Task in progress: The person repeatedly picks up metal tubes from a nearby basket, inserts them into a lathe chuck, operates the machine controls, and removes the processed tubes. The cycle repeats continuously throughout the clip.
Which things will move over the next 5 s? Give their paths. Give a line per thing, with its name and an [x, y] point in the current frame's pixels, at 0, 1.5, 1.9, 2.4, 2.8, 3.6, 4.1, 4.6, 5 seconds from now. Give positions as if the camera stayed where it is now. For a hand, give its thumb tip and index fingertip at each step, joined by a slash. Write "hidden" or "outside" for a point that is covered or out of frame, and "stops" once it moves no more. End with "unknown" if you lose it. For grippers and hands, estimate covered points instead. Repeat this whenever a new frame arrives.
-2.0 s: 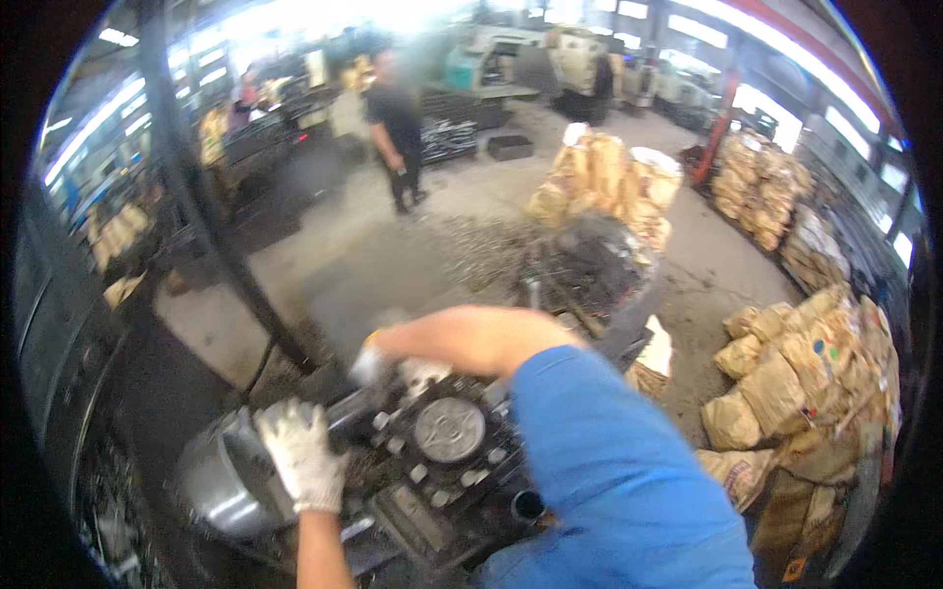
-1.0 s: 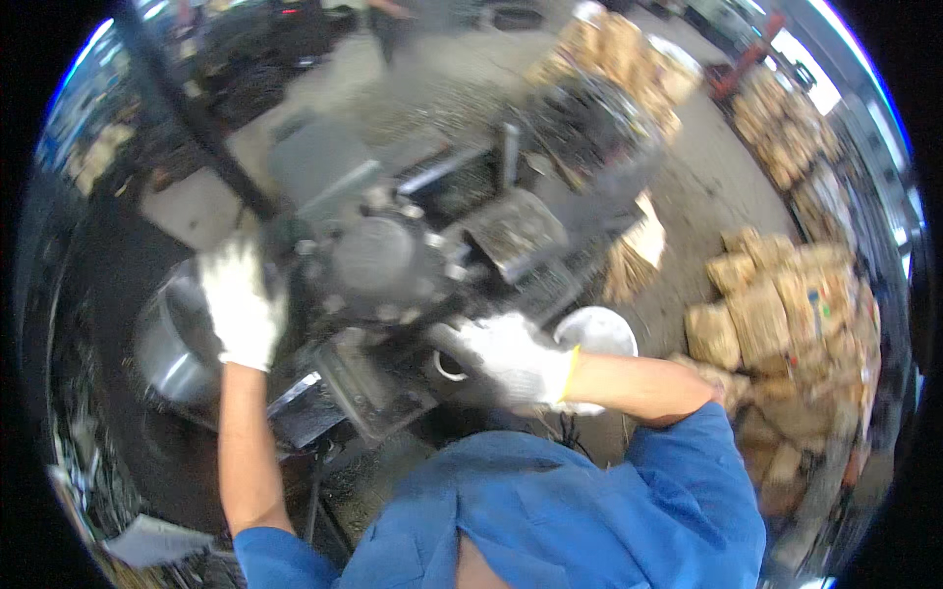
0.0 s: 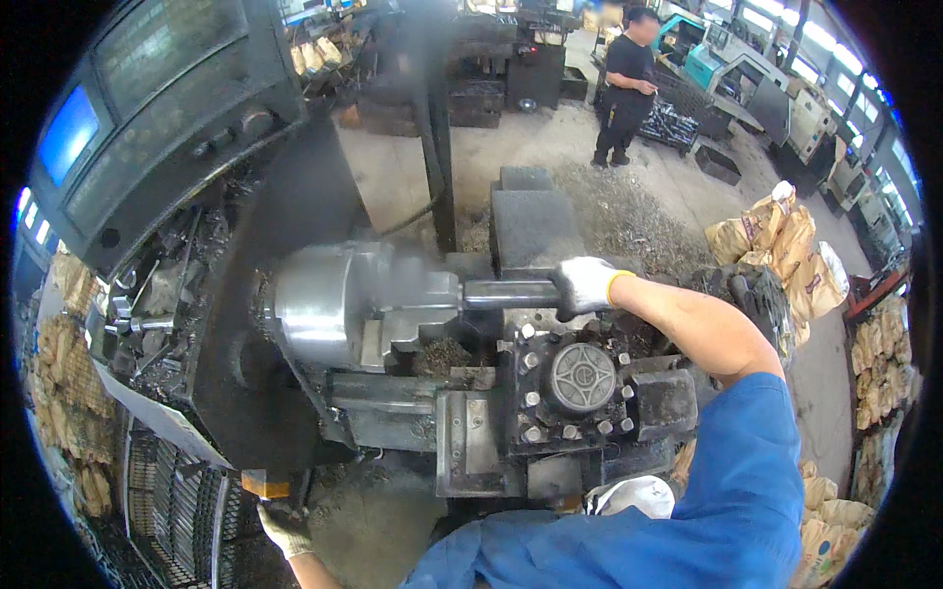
metal tube: [516, 293] [464, 307] [464, 307] hidden hidden hidden hidden hidden hidden
left hand: [255, 501]/[270, 503] [222, 196]/[185, 158] [404, 550]/[392, 544] outside outside outside outside outside outside
right hand: [565, 317]/[570, 300] [683, 352]/[671, 321] [511, 536]/[484, 526] [406, 552]/[401, 546] [379, 499]/[380, 494] [357, 549]/[359, 544] [244, 574]/[245, 573] [244, 561]/[242, 559] [261, 554]/[257, 551]

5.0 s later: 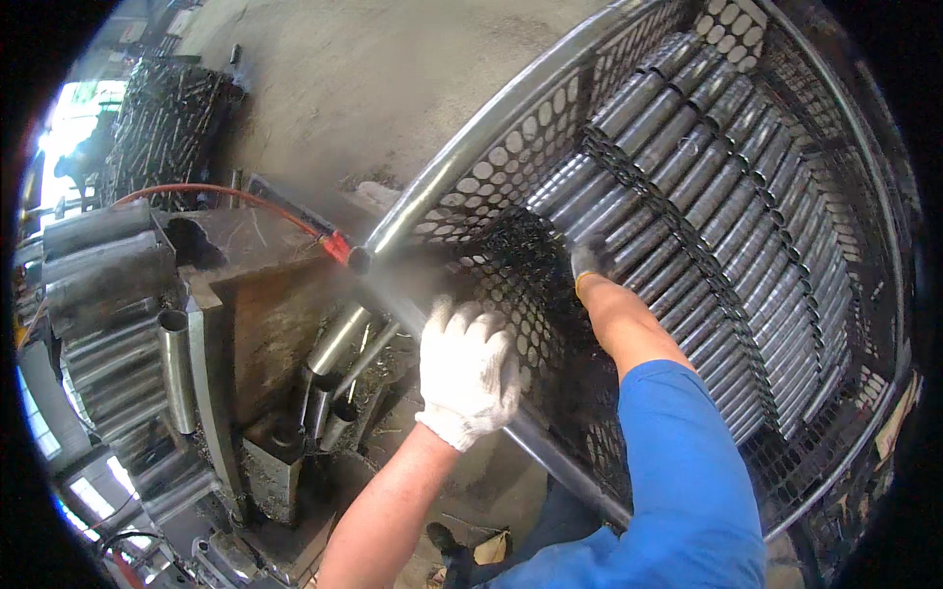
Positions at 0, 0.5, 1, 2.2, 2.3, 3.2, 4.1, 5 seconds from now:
metal tube: [198, 521] [198, 521] [198, 521] [198, 521] [198, 521] [198, 521] [204, 499] [200, 479]
metal tube: hidden [640, 277] outside outside stops
metal tube: hidden [654, 254] outside outside stops
left hand: [508, 359]/[511, 340] [516, 339]/[512, 324] outside/[472, 578] [278, 568]/[272, 564] [298, 581]/[302, 572] [290, 538]/[287, 539] [214, 535]/[199, 528] [214, 541]/[196, 536]
right hand: [596, 266]/[600, 249] [645, 264]/[656, 268] outside outside outside [174, 493]/[171, 489] [220, 506]/[213, 490] [203, 472]/[195, 464]

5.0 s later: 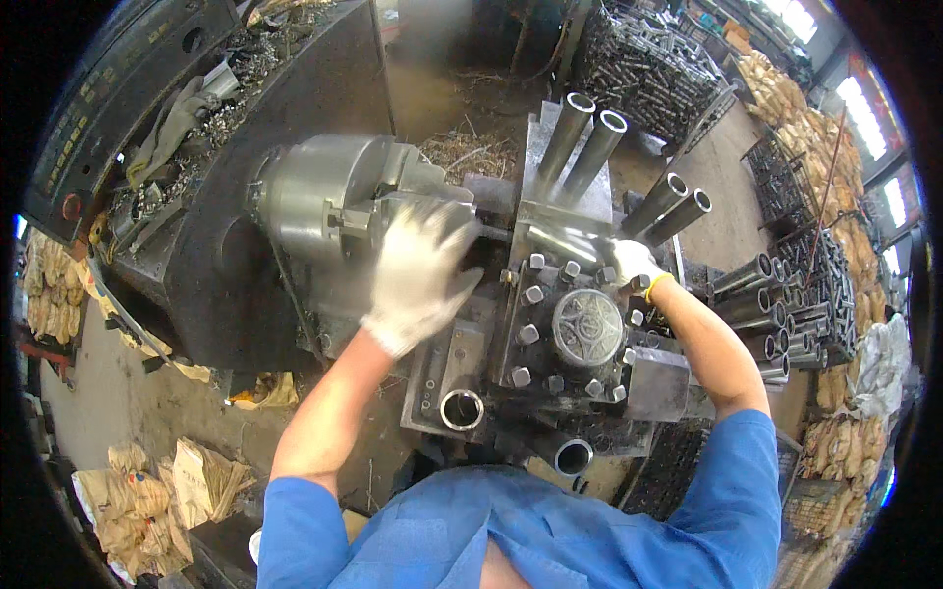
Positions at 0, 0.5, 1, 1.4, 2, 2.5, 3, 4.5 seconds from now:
metal tube: [567, 246] [571, 248] [575, 250] [575, 250] [575, 250] [593, 213] [747, 314] outside
metal tube: [461, 411] [451, 339] [545, 213] [518, 236] [481, 231] [481, 228] [481, 228] hidden
left hand: [469, 273]/[472, 220] [483, 369]/[465, 338] [358, 228]/[326, 158] [360, 207]/[366, 141] [224, 416]/[242, 406] [229, 400]/[238, 403] [135, 195]/[105, 164] outside
right hand: [603, 271]/[593, 245] [494, 301]/[468, 277] [599, 236]/[604, 221] [561, 266]/[567, 252] [472, 219]/[452, 190] [594, 239]/[605, 219] [759, 319]/[772, 292] outside

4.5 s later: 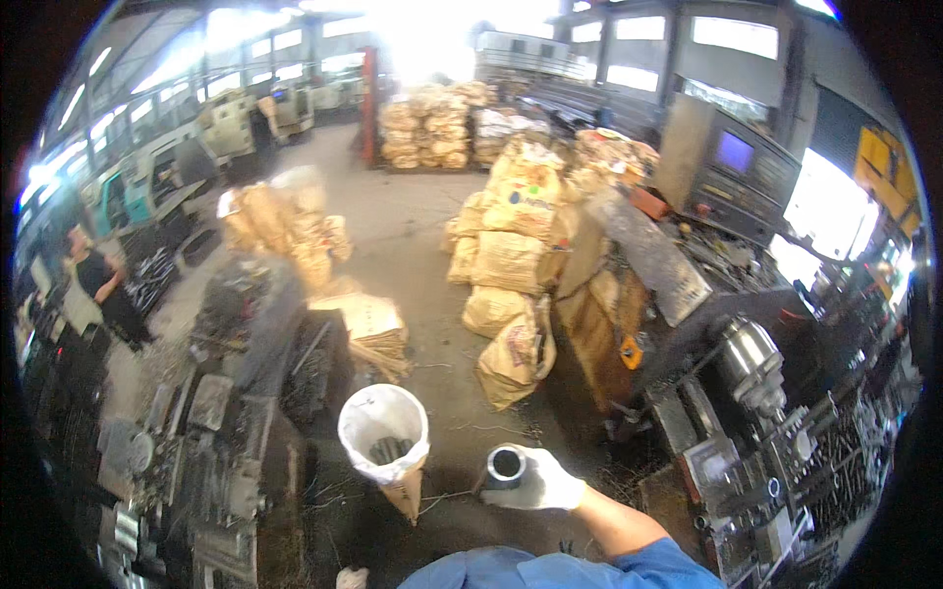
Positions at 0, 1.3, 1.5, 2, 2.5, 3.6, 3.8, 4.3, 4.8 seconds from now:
metal tube: hidden [118, 495] [118, 495] [118, 495] [117, 493] [207, 341] [342, 409] hidden hidden
metal tube: [504, 471] [220, 476] [220, 476] [220, 476] [220, 476] [220, 476] [220, 476] [190, 477] [148, 477]
tangle of metal shavings: hidden [143, 494] [143, 494] [112, 382] hidden hidden hidden hidden hidden
left hand: [367, 573]/[354, 568] outside outside unknown
right hand: [486, 498]/[487, 472] [164, 441]/[149, 431] [147, 486]/[148, 481] [119, 373]/[125, 386] [152, 488]/[150, 480] [251, 369]/[254, 356] [364, 424]/[372, 421] [198, 485]/[184, 473] [160, 451]/[155, 444]

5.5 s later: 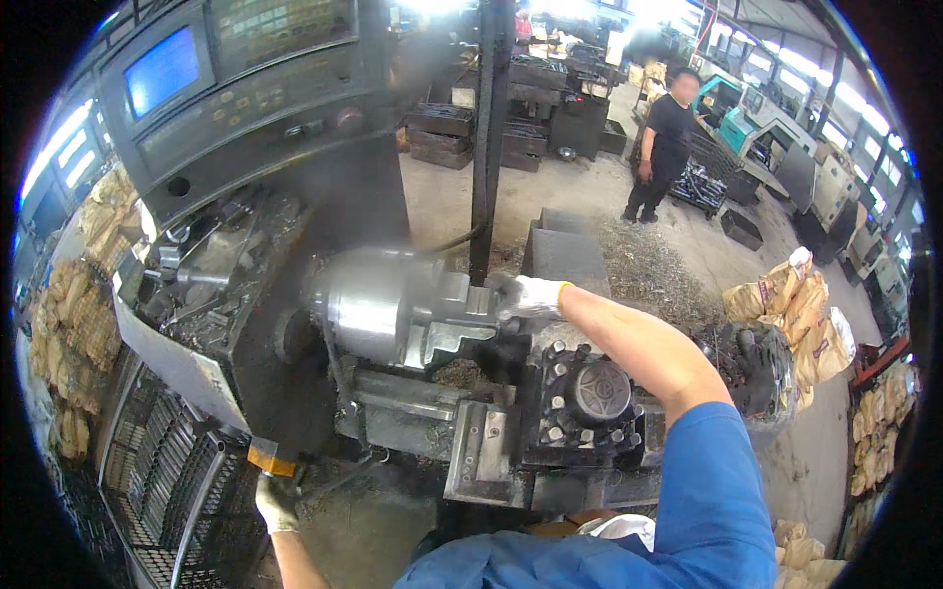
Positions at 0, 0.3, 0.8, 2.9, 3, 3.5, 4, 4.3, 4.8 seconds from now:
left hand: [262, 469]/[274, 457] [268, 480]/[250, 474] [304, 181]/[281, 134] outside unknown
right hand: [498, 317]/[491, 300] [646, 322]/[652, 293] [604, 562]/[609, 557] [373, 535]/[372, 533] [369, 549]/[366, 544] [334, 567]/[333, 560] [182, 543]/[177, 538] [216, 549]/[218, 545] [227, 514]/[228, 513]

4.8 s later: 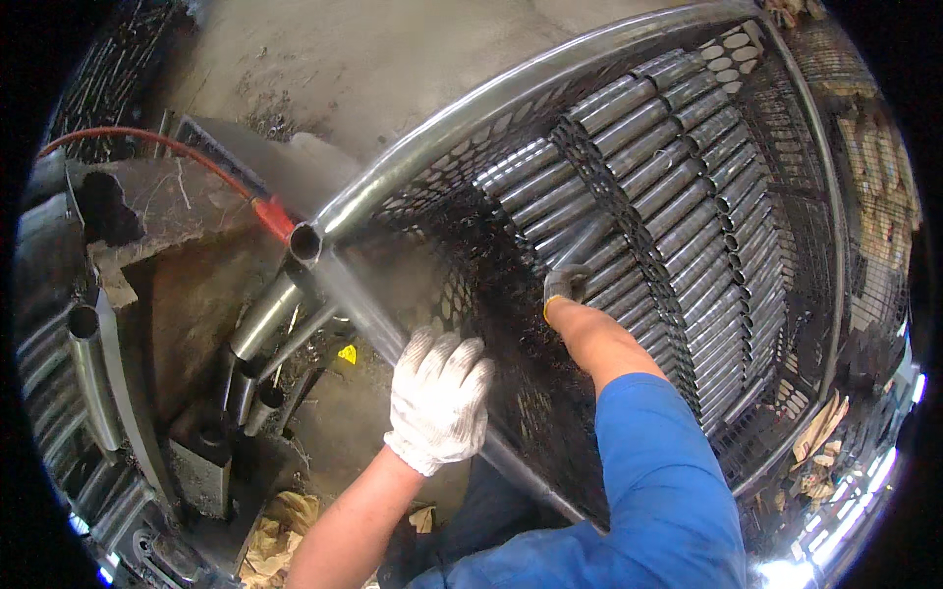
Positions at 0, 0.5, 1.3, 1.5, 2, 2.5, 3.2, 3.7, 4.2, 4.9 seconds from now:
metal tube: [141, 543] [141, 543] [141, 543] [141, 543] [141, 543] [141, 543] [133, 515] [129, 482] [121, 501] hidden
metal tube: [581, 247] [583, 315] outside outside [205, 569] [199, 563] [194, 571] [194, 571] [194, 571] [123, 525]
metal tube: hidden [560, 394] outside outside [85, 475] [94, 520] stops
left hand: [480, 393]/[487, 360] [488, 397]/[487, 368] outside outside [205, 563]/[194, 559] [206, 568]/[187, 556] [142, 537]/[138, 529] [141, 518]/[130, 510] [203, 582]/[180, 571] [163, 570]/[152, 564]
right hand: [581, 283]/[582, 277] [580, 361]/[584, 352] outside outside [88, 463]/[71, 444] [140, 528]/[131, 510] [146, 502]/[147, 495] [131, 458]/[131, 454] [127, 480]/[113, 468] [139, 564]/[125, 551]

